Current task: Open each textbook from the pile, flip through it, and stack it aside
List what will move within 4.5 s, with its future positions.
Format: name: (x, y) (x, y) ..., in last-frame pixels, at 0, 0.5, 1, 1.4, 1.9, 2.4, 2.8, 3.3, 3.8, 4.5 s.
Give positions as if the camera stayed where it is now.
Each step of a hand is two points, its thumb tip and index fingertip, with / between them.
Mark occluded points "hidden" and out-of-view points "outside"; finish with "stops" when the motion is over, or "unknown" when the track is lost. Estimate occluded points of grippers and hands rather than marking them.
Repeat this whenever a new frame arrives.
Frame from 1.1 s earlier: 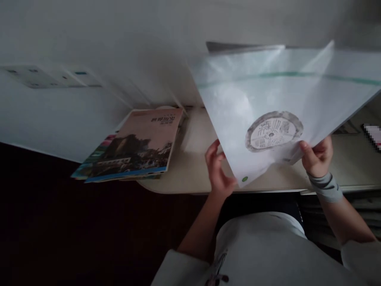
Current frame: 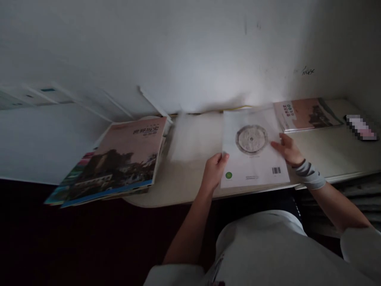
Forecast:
white and green calligraphy textbook: (253, 149) (251, 158) (263, 154) (261, 156) (253, 163) (262, 158) (259, 161) (261, 159) stops
clear plastic book cover: (253, 149) (248, 158) (252, 154) (254, 155) (248, 162) (231, 157) (230, 160) (229, 159) (225, 159) (231, 160)
left hand: (228, 156)/(225, 166) (224, 166)/(227, 168) (216, 162)/(218, 164) (231, 160)/(231, 166) (218, 169)/(218, 174) (211, 174)/(208, 177) (204, 176)/(204, 180) (199, 177)/(197, 181) (196, 180)/(195, 183) (226, 160)/(219, 149)
right hand: (270, 142)/(271, 139) (233, 164)/(230, 161) (235, 161)/(235, 157) (232, 157)/(234, 156) (230, 162)/(226, 164) (272, 157)/(262, 154) (301, 154)/(290, 152) (307, 152)/(299, 150) (266, 179)/(259, 158) (226, 156)/(222, 147)

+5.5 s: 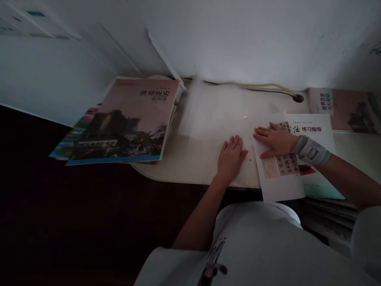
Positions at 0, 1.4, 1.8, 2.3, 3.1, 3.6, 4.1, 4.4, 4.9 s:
white and green calligraphy textbook: (295, 156) (289, 152) (290, 153) (288, 152) (285, 153) (283, 152) (282, 153) (283, 152) (277, 152)
left hand: (245, 150)/(241, 140) (240, 162)/(244, 148) (241, 167)/(238, 173) (241, 167)/(236, 175) (267, 168)/(257, 140) (284, 173)/(281, 151) (283, 199)/(293, 180) (276, 189)/(288, 176) (260, 188)/(268, 175)
right hand: (259, 157)/(252, 136) (255, 203)/(246, 177) (253, 204)/(246, 177) (246, 205)/(242, 177) (267, 125)/(271, 108) (265, 128)/(265, 112) (266, 119)/(268, 108) (270, 111)/(269, 107) (261, 118)/(261, 110)

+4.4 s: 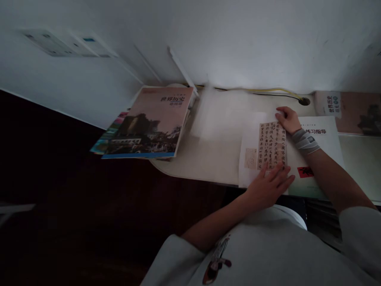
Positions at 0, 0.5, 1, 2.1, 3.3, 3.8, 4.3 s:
white and green calligraphy textbook: (288, 154) (282, 154) (281, 155) (281, 154) (280, 159) (278, 159) (301, 157)
clear plastic book cover: (251, 151) (251, 151) (251, 151) (246, 153) (257, 155) (266, 159) (296, 154)
left hand: (279, 190)/(292, 178) (264, 188)/(271, 176) (273, 189)/(280, 176) (215, 147)/(209, 139) unknown
right hand: (276, 114)/(275, 110) (266, 120)/(267, 113) (259, 132)/(261, 117) (250, 136)/(251, 123) (267, 115)/(266, 107) (265, 112)/(263, 106) (326, 104)/(304, 101)

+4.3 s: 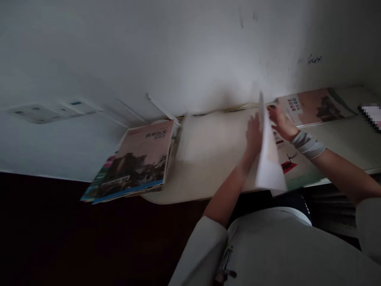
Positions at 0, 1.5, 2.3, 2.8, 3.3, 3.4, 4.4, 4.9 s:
white and green calligraphy textbook: (280, 153) (284, 157) (261, 154) (263, 161) (260, 159) (260, 159) (263, 161) (263, 158)
clear plastic book cover: (271, 151) (284, 157) (261, 154) (263, 161) (260, 159) (260, 159) (263, 161) (263, 158)
left hand: (271, 129)/(263, 129) (286, 112)/(282, 113) (221, 130)/(220, 132) (227, 138)/(223, 128) (266, 181)/(259, 160) (264, 180)/(257, 159) (237, 140)/(234, 136) (226, 127)/(224, 127)
right hand: (280, 105)/(268, 107) (300, 137)/(303, 140) (267, 126)/(276, 128) (265, 124)/(264, 121) (261, 182)/(258, 162) (264, 179)/(261, 161) (270, 132)/(267, 124) (284, 120)/(285, 111)

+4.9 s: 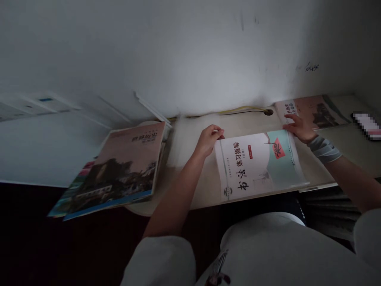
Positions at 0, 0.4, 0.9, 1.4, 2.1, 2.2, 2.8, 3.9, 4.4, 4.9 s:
white and green calligraphy textbook: (260, 164) (260, 163) (259, 162) (260, 167) (261, 167) (261, 167) (262, 166) (293, 129) (301, 116) (302, 113)
clear plastic book cover: (260, 164) (260, 163) (259, 162) (260, 167) (261, 167) (261, 167) (262, 166) (293, 129) (301, 116) (302, 113)
left hand: (223, 131)/(221, 132) (222, 146)/(221, 138) (224, 142)/(220, 147) (234, 144)/(235, 135) (234, 151)/(230, 143) (232, 150)/(229, 143) (232, 140)/(228, 143) (260, 124)/(264, 122) unknown

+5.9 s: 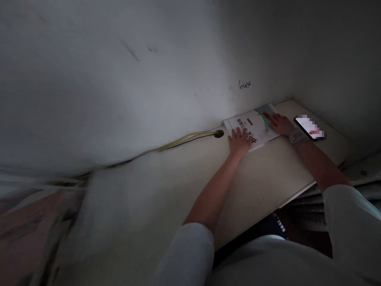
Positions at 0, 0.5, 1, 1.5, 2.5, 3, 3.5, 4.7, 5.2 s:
pink history textbook with castle picture: (27, 242) (27, 242) (27, 242) (27, 242) (27, 242) outside (163, 239) (191, 218) (186, 220)
clear plastic book cover: (119, 211) (119, 211) (119, 211) (135, 212) (181, 215) (179, 223) stops
left hand: (252, 136)/(244, 129) (217, 151)/(215, 139) (209, 224)/(202, 206) (150, 246)/(158, 233) outside outside outside (175, 235)/(187, 233) outside
right hand: (269, 123)/(268, 115) (248, 132)/(246, 126) (215, 210)/(210, 193) (212, 205)/(204, 187) (257, 216)/(244, 198) (243, 220)/(233, 201) (163, 267)/(168, 200) (206, 221)/(206, 198) (240, 183)/(234, 171)

